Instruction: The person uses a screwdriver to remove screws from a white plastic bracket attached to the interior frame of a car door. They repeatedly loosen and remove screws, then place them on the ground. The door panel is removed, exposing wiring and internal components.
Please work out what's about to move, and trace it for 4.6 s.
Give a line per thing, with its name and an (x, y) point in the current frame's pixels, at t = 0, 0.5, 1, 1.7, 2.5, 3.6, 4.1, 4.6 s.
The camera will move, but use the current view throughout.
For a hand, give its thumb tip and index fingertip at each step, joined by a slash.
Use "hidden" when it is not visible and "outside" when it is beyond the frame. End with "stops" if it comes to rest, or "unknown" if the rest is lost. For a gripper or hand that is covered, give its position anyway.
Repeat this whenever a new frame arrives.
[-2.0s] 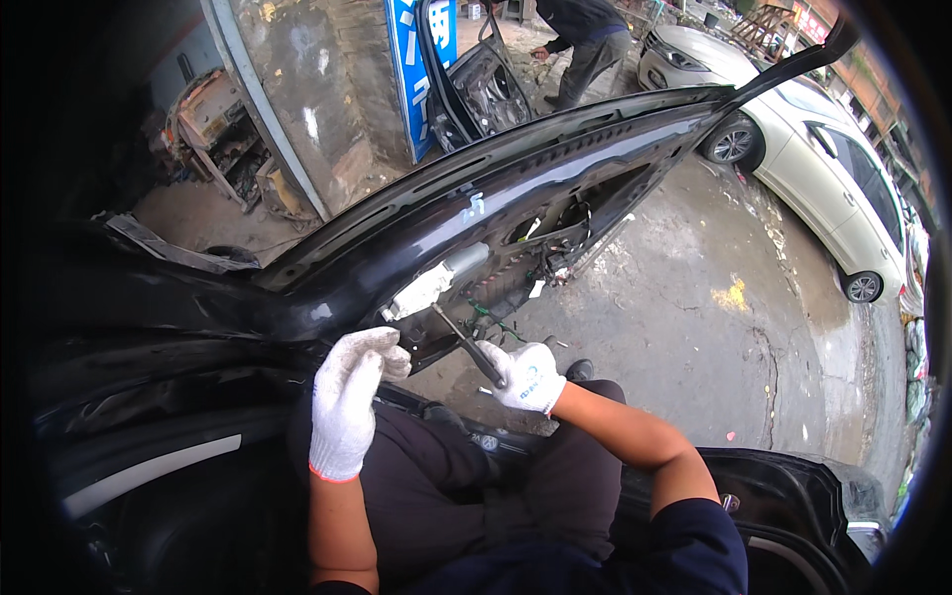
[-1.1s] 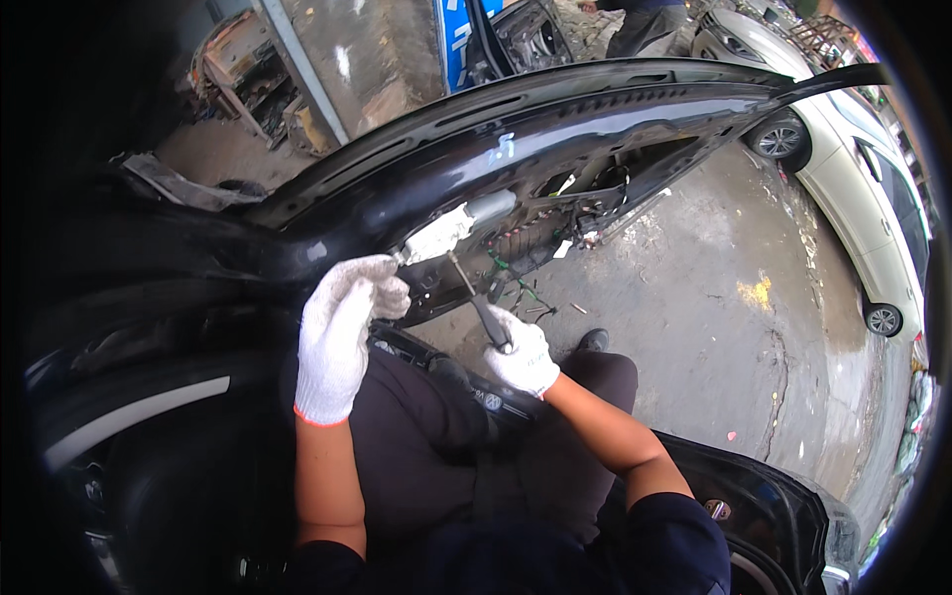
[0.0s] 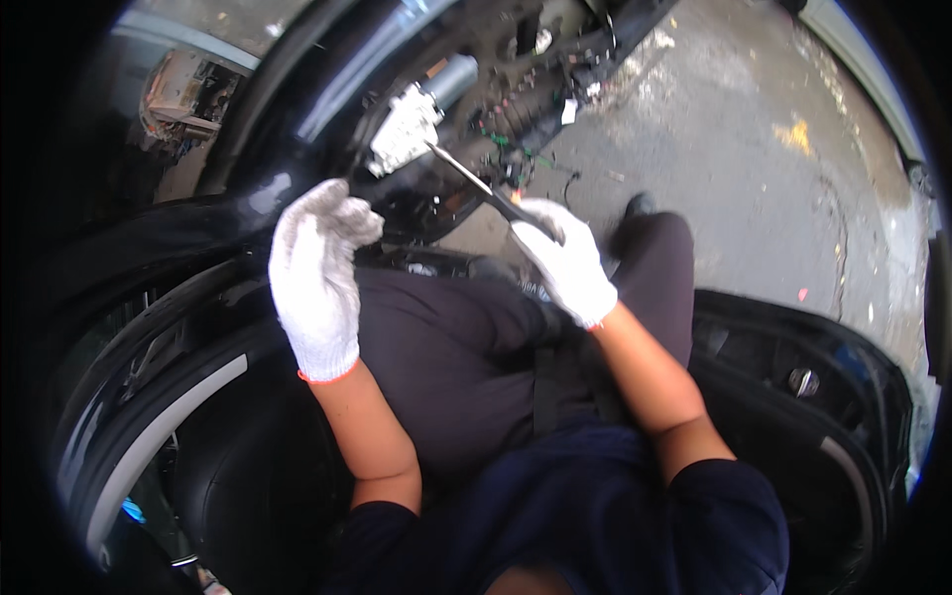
black T-handle screwdriver: (500, 202) (474, 176) (472, 171) (479, 171) (494, 186) (451, 222) stops
left hand: (303, 217)/(333, 185) (292, 213)/(328, 182) (289, 215)/(326, 184) (310, 218)/(336, 192) (321, 227)/(339, 198) (305, 231)/(324, 198) stops
right hand: (515, 229)/(511, 205) (478, 204)/(483, 181) (484, 198)/(486, 180) (485, 196)/(497, 156) (504, 217)/(506, 183) (466, 252)/(468, 223) (461, 252)/(465, 221) (462, 241)/(465, 217)

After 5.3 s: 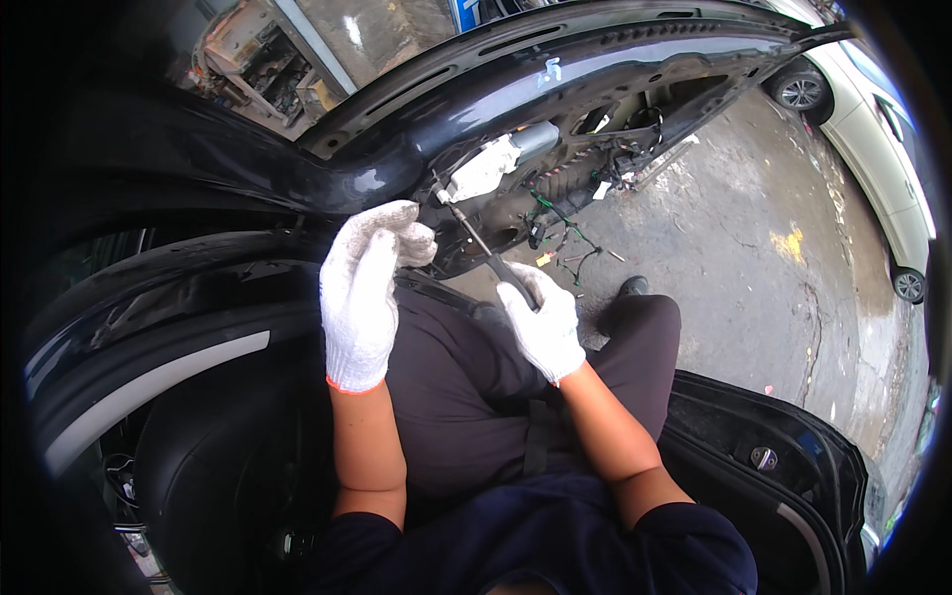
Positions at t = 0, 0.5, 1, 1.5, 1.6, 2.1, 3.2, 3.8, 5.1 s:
black T-handle screwdriver: (494, 260) (492, 262) (523, 285) (596, 280) (599, 267) (647, 297) (621, 235) (610, 247) (592, 266)
black stripped car door: (574, 125) (574, 125) (574, 125) (574, 125) (574, 125) (574, 125) (565, 108) (598, 107) (592, 111)
left hand: (379, 230)/(406, 208) (379, 230)/(405, 207) (373, 230)/(393, 205) (491, 219)/(528, 207) (534, 215)/(546, 198) (546, 189)/(496, 148) (343, 54)/(332, 30) (409, 26)/(392, 23) (750, 23)/outside
right hand: (502, 290)/(510, 265) (494, 294)/(504, 268) (522, 312)/(530, 291) (609, 264)/(595, 265) (613, 253)/(599, 254) (652, 301)/(632, 294) (635, 222)/(626, 221) (628, 228)/(622, 232) (617, 242)/(611, 247)

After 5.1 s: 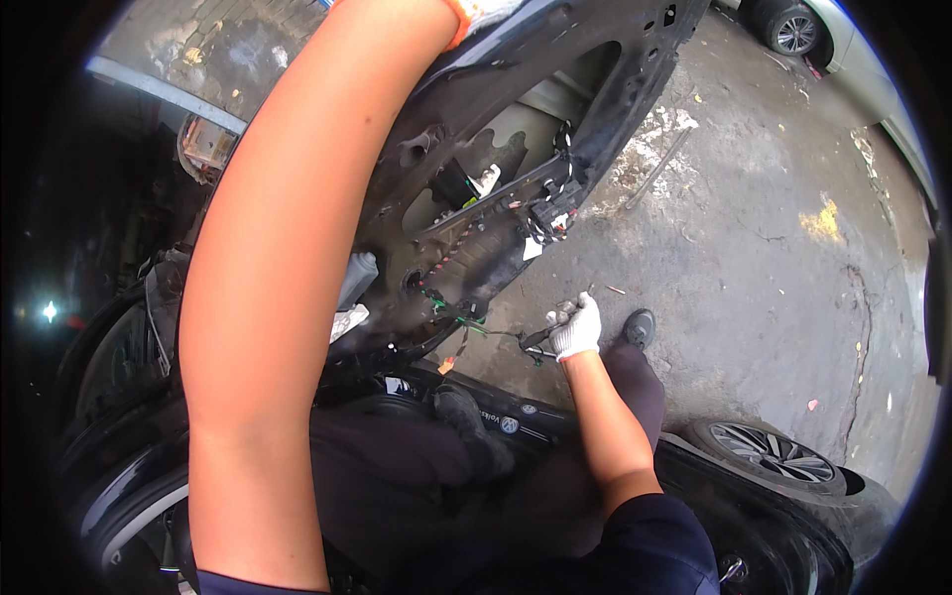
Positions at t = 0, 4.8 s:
black T-handle screwdriver: (556, 326) (534, 291)
black stripped car door: (431, 193) (411, 186)
right hand: (584, 291)/(576, 299) (514, 352)/(525, 346)

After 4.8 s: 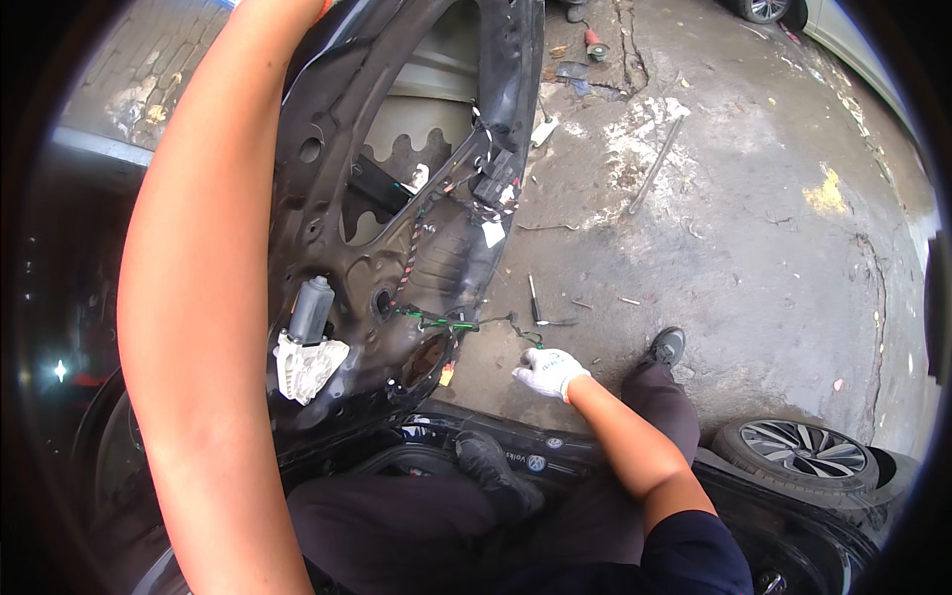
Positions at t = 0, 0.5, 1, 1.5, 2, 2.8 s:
black stripped car door: (372, 201) (370, 198) (368, 200) (368, 201) (368, 213) (379, 225)

